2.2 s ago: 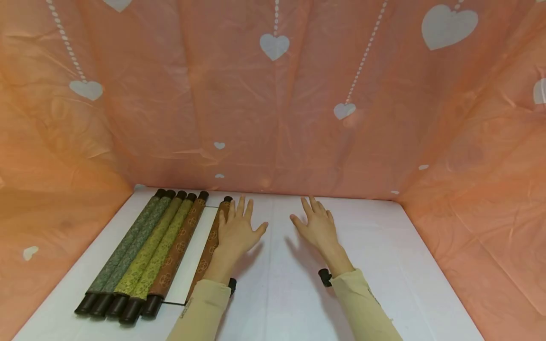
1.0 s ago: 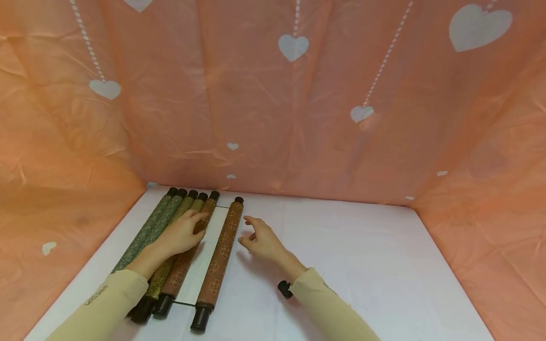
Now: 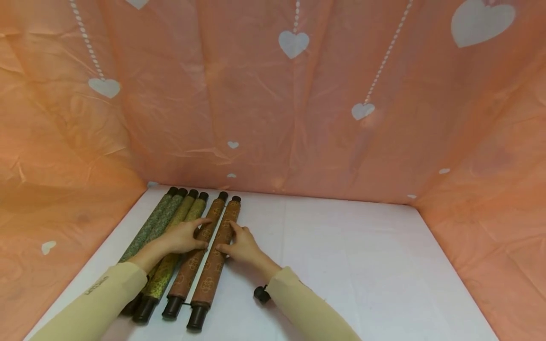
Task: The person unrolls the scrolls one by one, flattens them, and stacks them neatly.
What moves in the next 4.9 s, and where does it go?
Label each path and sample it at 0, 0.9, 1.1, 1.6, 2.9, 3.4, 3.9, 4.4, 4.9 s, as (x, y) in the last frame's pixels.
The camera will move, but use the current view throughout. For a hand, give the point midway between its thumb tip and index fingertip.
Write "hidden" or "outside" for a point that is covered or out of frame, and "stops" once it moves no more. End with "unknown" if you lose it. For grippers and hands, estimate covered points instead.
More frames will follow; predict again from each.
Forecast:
brown patterned scroll: (209, 249) (223, 251) (239, 251) (274, 257) (289, 276) stops
left hand: (206, 232) (219, 230) (231, 231) (264, 240) (283, 260) (280, 260) (277, 263) stops
right hand: (220, 233) (233, 232) (246, 232) (281, 241) (294, 263) (298, 265) (298, 260) stops

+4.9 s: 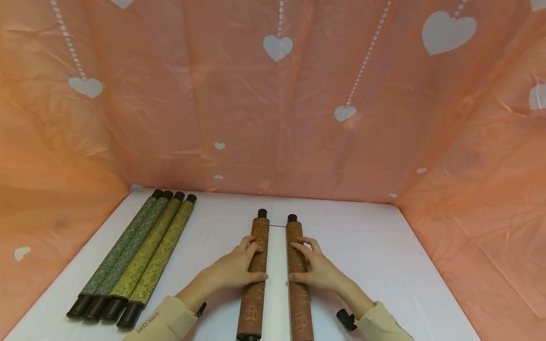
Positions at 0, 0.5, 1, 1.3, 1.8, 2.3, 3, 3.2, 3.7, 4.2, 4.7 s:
left hand: (262, 264) (255, 258) (249, 259) (247, 260) (243, 266) (239, 267) (233, 269) (230, 269) (232, 274) (225, 274) (212, 268)
right hand: (287, 259) (300, 259) (305, 256) (306, 259) (316, 259) (319, 260) (330, 263) (333, 263) (337, 267) (343, 268) (353, 267)

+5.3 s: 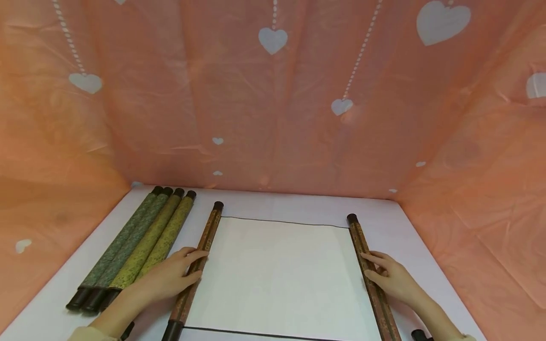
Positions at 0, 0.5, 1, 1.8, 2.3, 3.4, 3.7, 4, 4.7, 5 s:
brown patterned scroll: (283, 271) (284, 272) (284, 271) (283, 268) (280, 251) (275, 243) stops
left hand: (204, 265) (199, 268) (191, 268) (187, 261) (190, 243) (191, 243) (190, 250) (190, 254) (168, 235) (150, 230)
right hand: (360, 263) (371, 269) (372, 271) (374, 266) (365, 246) (354, 246) (355, 251) (349, 243) (277, 216) (238, 214)

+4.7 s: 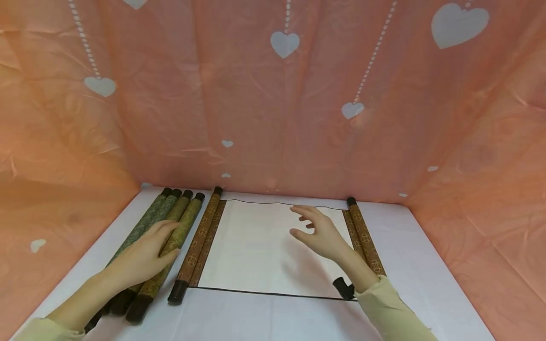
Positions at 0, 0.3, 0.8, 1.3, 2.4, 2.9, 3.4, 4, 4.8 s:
yellow-green patterned scroll: (165, 244) (165, 244) (165, 244) (165, 244) (168, 244) (171, 233) (194, 227) (256, 226) (283, 243)
left hand: (178, 237) (160, 231) (157, 240) (159, 242) (163, 238) (163, 223) (185, 222) (245, 235) (276, 226)
right hand: (287, 220) (247, 216) (193, 230) (168, 244) (166, 251) (173, 240) (201, 228) (264, 224) (289, 233)

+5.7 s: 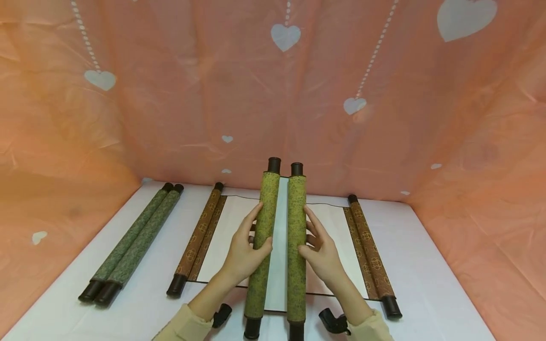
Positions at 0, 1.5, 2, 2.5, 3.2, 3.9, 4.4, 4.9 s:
left hand: (263, 221) (252, 215) (258, 218) (252, 218) (247, 218) (239, 216) (240, 218) (231, 218)
right hand: (298, 227) (313, 224) (309, 224) (321, 222) (330, 221) (338, 220) (334, 222) (341, 222)

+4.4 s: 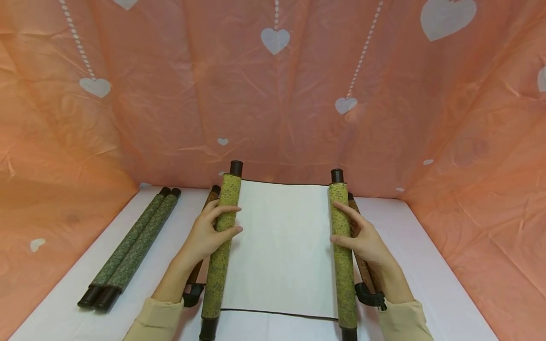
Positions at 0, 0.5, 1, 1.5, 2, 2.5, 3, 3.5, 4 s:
left hand: (237, 219) (228, 219) (216, 216) (217, 216) (210, 215) (210, 215) (203, 215) (192, 213) (195, 215)
right hand: (329, 220) (336, 219) (346, 219) (337, 219) (344, 219) (344, 218) (348, 217) (359, 215) (356, 216)

